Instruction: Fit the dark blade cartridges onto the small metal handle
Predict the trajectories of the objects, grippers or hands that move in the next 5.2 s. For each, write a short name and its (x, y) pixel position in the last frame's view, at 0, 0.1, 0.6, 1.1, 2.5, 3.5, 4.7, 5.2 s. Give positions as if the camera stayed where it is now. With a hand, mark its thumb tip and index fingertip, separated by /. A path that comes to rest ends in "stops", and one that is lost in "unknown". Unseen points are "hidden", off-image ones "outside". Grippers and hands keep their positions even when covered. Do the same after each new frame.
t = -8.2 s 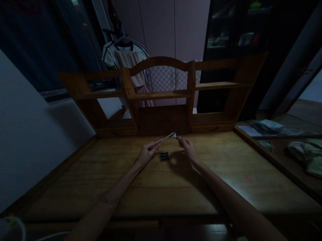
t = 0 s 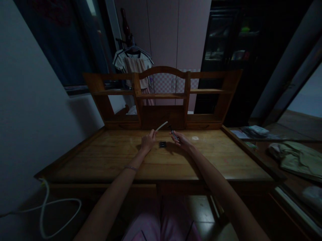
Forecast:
white toothbrush with dark bristles: (160, 127) (162, 129) (162, 129) hidden hidden (152, 132) stops
small metal razor handle: (174, 135) (175, 135) (175, 135) (175, 134) (172, 129) (168, 135) stops
right hand: (175, 132)/(171, 135) (175, 132)/(170, 134) (175, 132)/(171, 134) (175, 131)/(172, 133) (172, 130)/(172, 132) (167, 135)/(172, 140) stops

